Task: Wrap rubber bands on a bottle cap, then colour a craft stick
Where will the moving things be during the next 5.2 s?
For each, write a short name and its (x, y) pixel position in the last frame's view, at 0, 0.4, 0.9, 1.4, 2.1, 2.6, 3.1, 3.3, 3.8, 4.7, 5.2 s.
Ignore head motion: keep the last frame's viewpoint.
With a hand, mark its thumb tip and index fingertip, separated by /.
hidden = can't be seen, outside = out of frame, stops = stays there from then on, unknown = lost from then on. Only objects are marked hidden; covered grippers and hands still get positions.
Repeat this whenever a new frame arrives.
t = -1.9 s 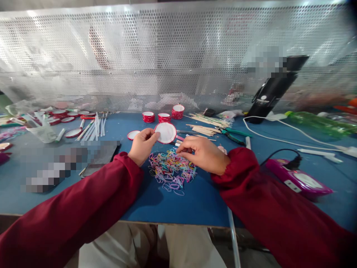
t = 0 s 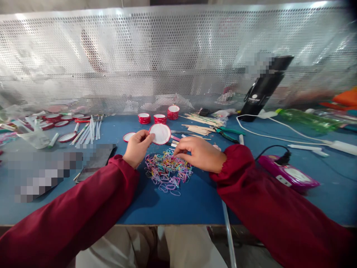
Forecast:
red bottle cap with white inside: (160, 134) (160, 134) (160, 134) (160, 134) (160, 134) (173, 151) (165, 148) (158, 144) (169, 144) (172, 147) (173, 150)
yellow-orange rubber band: hidden hidden hidden (166, 158) (175, 151) (173, 149) (171, 147) (180, 144) (178, 135) hidden hidden
left hand: (155, 134)/(151, 141) (155, 135)/(151, 141) (156, 134)/(151, 141) (155, 135)/(151, 141) (157, 135)/(151, 140) (171, 148)/(168, 151) (166, 145)/(165, 147) (158, 140)/(157, 144) (167, 140)/(164, 144) (169, 147)/(166, 144) (170, 150)/(168, 149)
right hand: (176, 155)/(175, 157) (168, 159)/(164, 159) (171, 157)/(168, 158) (170, 157)/(168, 159) (174, 144)/(177, 149) (172, 144)/(173, 146) (169, 145)/(173, 148) (178, 136)/(182, 139) (178, 140)/(173, 124) (163, 164)/(167, 132) (163, 167)/(166, 138)

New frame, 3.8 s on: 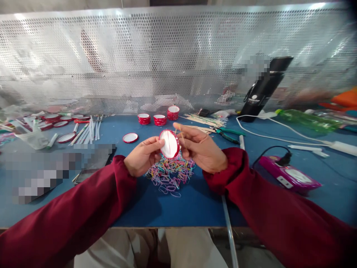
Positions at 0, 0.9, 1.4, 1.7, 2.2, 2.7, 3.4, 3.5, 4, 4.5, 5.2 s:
red bottle cap with white inside: (170, 144) (172, 147) (174, 151) (174, 152) (173, 146) (170, 141) (169, 145) (170, 145) (173, 142) (174, 142) (175, 144)
left hand: (168, 141)/(164, 144) (169, 147)/(166, 145) (170, 150)/(169, 150) (171, 151)/(169, 152) (168, 146)/(166, 145) (166, 141)/(162, 142) (166, 146)/(163, 145) (167, 145)/(164, 145) (171, 152)/(168, 144) (171, 153)/(168, 133) (172, 156)/(169, 134)
right hand: (178, 141)/(173, 125) (163, 165)/(167, 132) (163, 168)/(166, 138) (164, 168)/(167, 140) (164, 165)/(172, 134) (165, 152)/(173, 137) (176, 136)/(176, 145) (176, 136)/(178, 145) (179, 133)/(180, 140) (180, 136)/(179, 136) (181, 137)/(180, 140)

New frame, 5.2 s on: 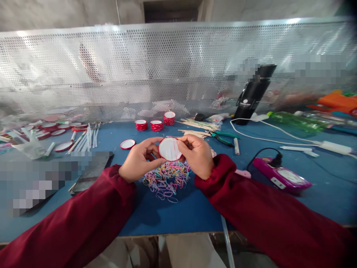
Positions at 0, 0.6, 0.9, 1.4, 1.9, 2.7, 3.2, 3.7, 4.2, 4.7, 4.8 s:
red bottle cap with white inside: (171, 149) (168, 150) (166, 149) (163, 149) (162, 151) stops
left hand: (167, 161)/(165, 140) (165, 153)/(162, 145) (160, 148)/(156, 152) (157, 142)/(157, 140) (157, 141)/(157, 142) (157, 142)/(158, 142) (164, 151)/(161, 144) (169, 163)/(162, 133) (159, 143)/(163, 145) (158, 142)/(160, 140) (158, 141)/(160, 141)
right hand: (176, 142)/(175, 145) (175, 143)/(172, 143) (175, 142)/(170, 141) (171, 145)/(170, 145) (170, 147)/(169, 147) (169, 146)/(170, 148) (170, 144)/(171, 146) (169, 146)/(170, 147) (167, 150)/(168, 148) (169, 148)/(169, 145) (169, 148)/(169, 145)

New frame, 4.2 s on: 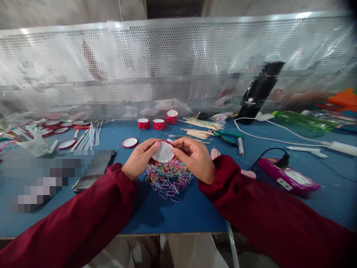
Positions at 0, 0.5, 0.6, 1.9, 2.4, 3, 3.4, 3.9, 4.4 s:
red bottle cap with white inside: (163, 152) (164, 150) (164, 150) (175, 152) (175, 152) (172, 150) (171, 149) (171, 150) (169, 147)
left hand: (163, 142)/(166, 144) (161, 140)/(163, 139) (161, 140)/(163, 140) (175, 164)/(173, 140) (175, 165)/(173, 141) (168, 149)/(167, 142) (167, 148)/(165, 143) (166, 149)/(165, 144) (164, 145)/(163, 144)
right hand: (170, 149)/(171, 147) (172, 147)/(172, 144) (172, 147)/(172, 144) (183, 142)/(180, 144) (184, 142)/(180, 144) (182, 141)/(178, 139) (179, 142)/(175, 139) (180, 142)/(176, 140) (176, 141)/(176, 144)

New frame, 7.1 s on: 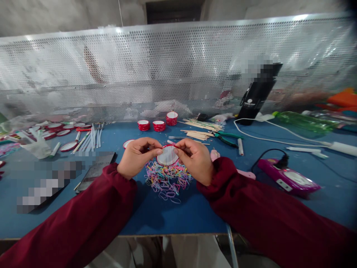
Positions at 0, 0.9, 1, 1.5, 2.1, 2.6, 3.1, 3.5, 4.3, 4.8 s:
red bottle cap with white inside: (167, 155) (166, 156) (166, 156) (166, 155) (166, 157) (166, 157) (167, 158) (166, 159) (165, 164) (165, 164)
left hand: (165, 151)/(161, 148) (162, 147)/(162, 148) (162, 148)/(162, 149) (162, 143)/(162, 148) (162, 145)/(163, 149) (162, 144)/(163, 148) (163, 145)/(164, 149) (161, 144)/(163, 143) (158, 141)/(160, 152) (158, 141)/(161, 150)
right hand: (174, 149)/(176, 152) (173, 151)/(175, 153) (173, 150)/(175, 154) (172, 150)/(173, 144) (173, 151)/(173, 147) (173, 151)/(176, 150) (173, 152)/(170, 146) (172, 152)/(172, 149) (171, 154)/(170, 154) (171, 154)/(170, 154)

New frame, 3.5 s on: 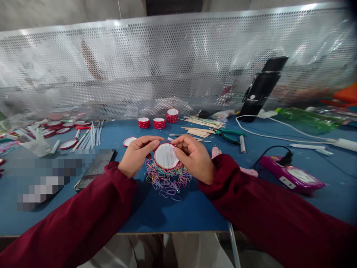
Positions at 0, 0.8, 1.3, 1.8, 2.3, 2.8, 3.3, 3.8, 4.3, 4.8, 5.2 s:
red bottle cap with white inside: (167, 156) (166, 162) (166, 162) (167, 147) (167, 149) (164, 158) (157, 136) (154, 142) stops
left hand: (161, 141)/(164, 140) (158, 138)/(160, 149) (158, 138)/(162, 147) (161, 140)/(155, 151) (161, 140)/(155, 151) (149, 130)/(154, 140) (121, 125)/(133, 126) (125, 126)/(137, 127) (152, 136)/(156, 140) (169, 161)/(170, 152) (164, 153)/(169, 148)
right hand: (173, 149)/(173, 146) (171, 152)/(171, 151) (172, 151)/(171, 151) (179, 138)/(171, 139) (165, 164)/(167, 134) (164, 173)/(163, 148) (157, 145)/(158, 129) (163, 137)/(164, 122) (214, 139)/(209, 138) (182, 175)/(180, 162) (165, 186)/(163, 167)

